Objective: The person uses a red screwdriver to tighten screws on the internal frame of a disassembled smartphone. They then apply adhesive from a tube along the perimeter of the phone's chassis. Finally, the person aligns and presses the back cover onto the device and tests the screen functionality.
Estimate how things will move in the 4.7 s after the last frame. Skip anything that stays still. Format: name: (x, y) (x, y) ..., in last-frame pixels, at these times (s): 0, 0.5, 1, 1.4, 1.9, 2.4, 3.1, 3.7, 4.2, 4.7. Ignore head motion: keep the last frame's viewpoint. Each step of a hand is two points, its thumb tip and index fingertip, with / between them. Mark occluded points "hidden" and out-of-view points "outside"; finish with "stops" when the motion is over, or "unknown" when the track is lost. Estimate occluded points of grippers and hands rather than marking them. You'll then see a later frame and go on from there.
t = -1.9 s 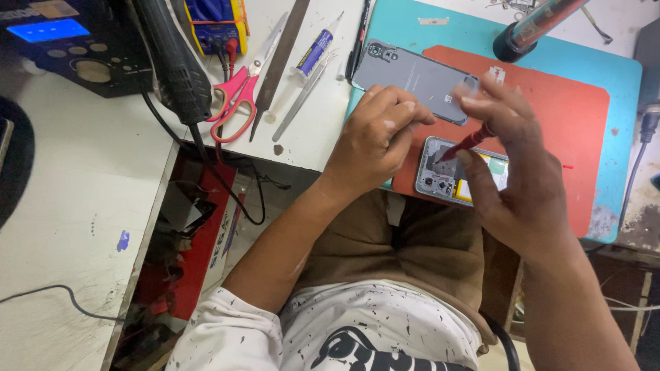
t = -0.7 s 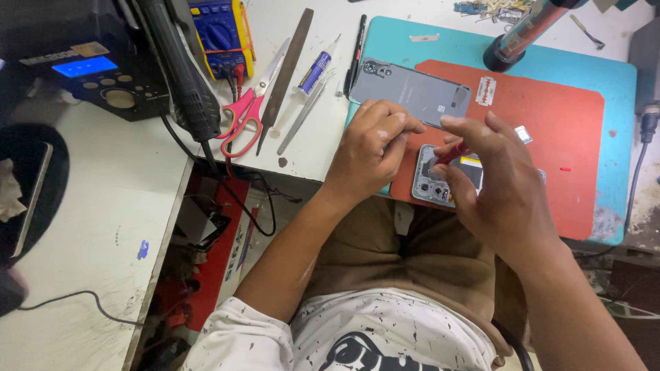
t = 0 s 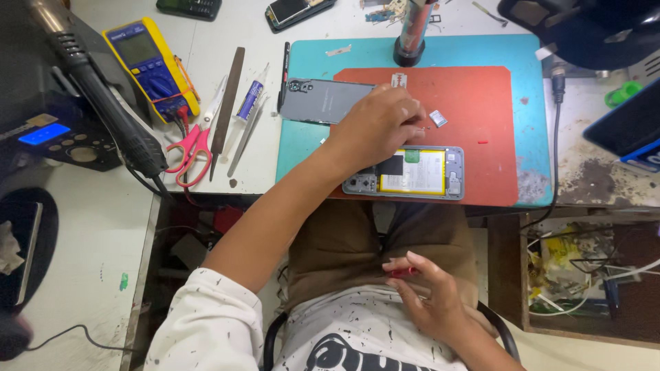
red precision screwdriver: (404, 272) (418, 276) (466, 259) (435, 256) (426, 254) (411, 212) (369, 172) (366, 169) (372, 169) (388, 168)
left hand: (421, 132)/(419, 120) (421, 128)/(411, 123) (344, 181)/(346, 186) (370, 242)/(375, 241) (377, 244)/(381, 241) (363, 210)/(354, 200) (350, 186)/(351, 174) (309, 145)/(316, 131) (316, 127)/(324, 116) (318, 132)/(324, 128)
right hand: (395, 283)/(412, 256) (405, 285)/(427, 257) (438, 259)/(494, 238) (404, 253)/(454, 244) (398, 249)/(452, 249) (384, 213)/(437, 196) (361, 183)/(373, 150) (361, 178)/(370, 144) (365, 179)/(375, 144) (374, 178)/(398, 138)

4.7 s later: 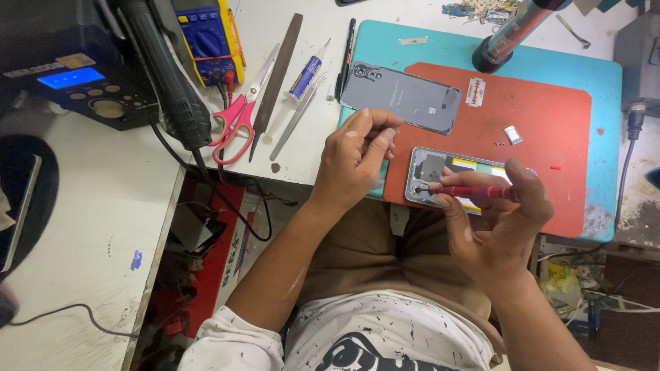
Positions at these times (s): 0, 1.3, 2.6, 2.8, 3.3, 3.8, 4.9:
red precision screwdriver: (472, 192) (472, 201) (470, 200) (462, 199) (435, 191) (434, 176) (428, 186)
left hand: (387, 130)/(394, 126) (408, 208)/(414, 191) (407, 212)/(409, 196) (406, 211)/(409, 195) (408, 213)/(399, 189) stops
right hand: (444, 195)/(504, 164) (440, 199)/(506, 180) (437, 200)/(501, 181) (434, 201)/(492, 180) (430, 195)/(434, 167) (413, 183)/(434, 158) (418, 200)/(421, 158)

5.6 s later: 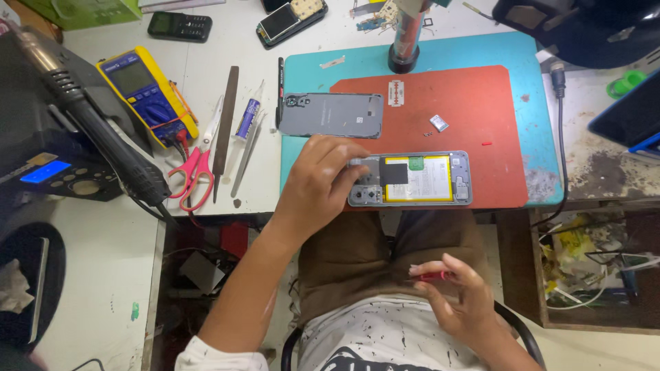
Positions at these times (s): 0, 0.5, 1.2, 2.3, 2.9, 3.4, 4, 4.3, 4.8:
red precision screwdriver: (433, 275) (429, 267) (434, 263) (528, 209) (515, 181) (522, 173) (518, 172) (516, 173) (491, 164)
left hand: (361, 169)/(360, 157) (432, 141)/(419, 130) (406, 137)/(424, 114) (460, 198)/(472, 156) (457, 183)/(468, 117) (340, 143)/(342, 124) (343, 145)/(344, 130) (347, 146)/(344, 129) (352, 147)/(349, 132)
right hand: (419, 285)/(445, 256) (417, 277)/(434, 249) (425, 273)/(445, 245) (489, 202)/(568, 205) (476, 183)/(556, 161) (494, 174)/(558, 157) (488, 173)/(548, 156) (489, 174)/(546, 157) (475, 171)/(501, 137)

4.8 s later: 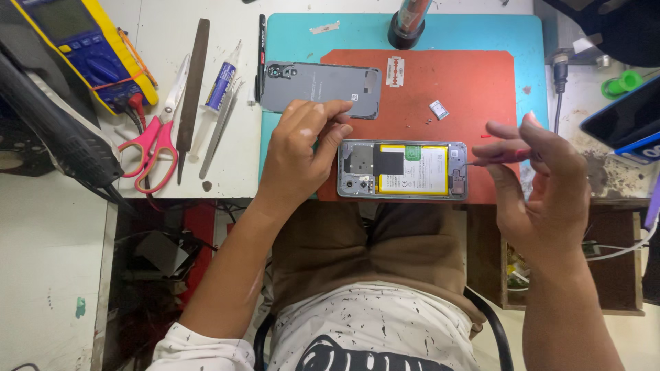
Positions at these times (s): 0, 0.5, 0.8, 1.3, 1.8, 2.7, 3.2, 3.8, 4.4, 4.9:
red precision screwdriver: (505, 158) (507, 146) (512, 141) (518, 148) (522, 148) (561, 228) (531, 213) (506, 200) (514, 185) (514, 188)
left hand: (348, 126)/(347, 108) (414, 137)/(403, 125) (412, 124)/(402, 114) (395, 171)/(398, 165) (403, 213)/(409, 204) (473, 213)/(491, 189) (466, 205)/(487, 174) (461, 197)/(492, 159) (434, 131)/(425, 110) (429, 118)/(426, 110)
right hand: (485, 163)/(524, 128) (472, 150)/(531, 113) (474, 148)/(533, 115) (473, 153)/(542, 115) (487, 157)/(549, 113) (501, 214)/(628, 226) (494, 214)/(576, 197) (482, 204)/(525, 176) (480, 183)/(525, 158) (468, 182)/(535, 153)

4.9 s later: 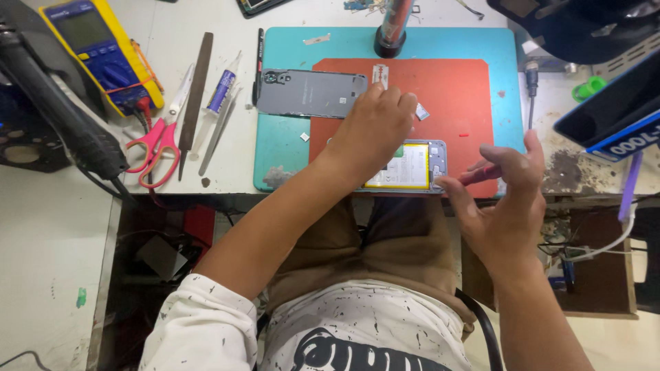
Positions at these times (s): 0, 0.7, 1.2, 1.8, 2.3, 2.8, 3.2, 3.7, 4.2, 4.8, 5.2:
red precision screwdriver: (476, 176) (539, 195) (541, 197) (527, 178) (504, 174) (486, 167) (477, 164) (494, 167) (502, 169) stops
left hand: (407, 122)/(403, 115) (404, 129)/(396, 120) (383, 119)/(387, 125) (456, 167)/(471, 137) (452, 163)/(474, 130) (449, 167)/(473, 135) (411, 133)/(427, 107) (421, 183)/(423, 182) (427, 185)/(431, 181) stops
right hand: (439, 174)/(489, 142) (496, 192)/(584, 183) (506, 197)/(591, 186) (494, 170)/(586, 169) (466, 173)/(544, 160) (459, 172)/(513, 150) (457, 175)/(501, 141) (470, 167)/(527, 147) (475, 169)/(536, 149) (470, 168)/(530, 149) (467, 171)/(528, 150)

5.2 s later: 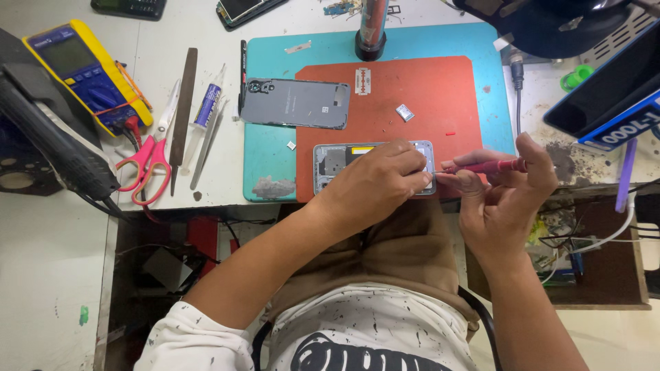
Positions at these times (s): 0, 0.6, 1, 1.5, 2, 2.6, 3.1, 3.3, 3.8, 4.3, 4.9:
red precision screwdriver: (490, 167) (484, 169) (481, 165) (463, 156) (464, 140) (442, 142) (447, 153) (453, 150) (533, 135) (484, 137) (468, 140)
left hand: (415, 188)/(425, 180) (411, 184)/(425, 175) (407, 182)/(422, 176) (330, 128)/(329, 113) (305, 116)/(303, 115) (307, 119)/(302, 108) (381, 128)/(375, 116) (386, 130)/(385, 116) (393, 133)/(390, 114) (402, 150)/(389, 113) (413, 147)/(408, 91)
right hand: (457, 169)/(516, 147) (455, 171)/(508, 143) (452, 169)/(503, 140) (452, 169)/(475, 131) (431, 148)/(472, 104) (417, 152)/(445, 114) (439, 163)/(459, 126) (440, 165)/(467, 123) (484, 144)/(608, 108) (436, 147)/(513, 111) (426, 148)/(512, 112)

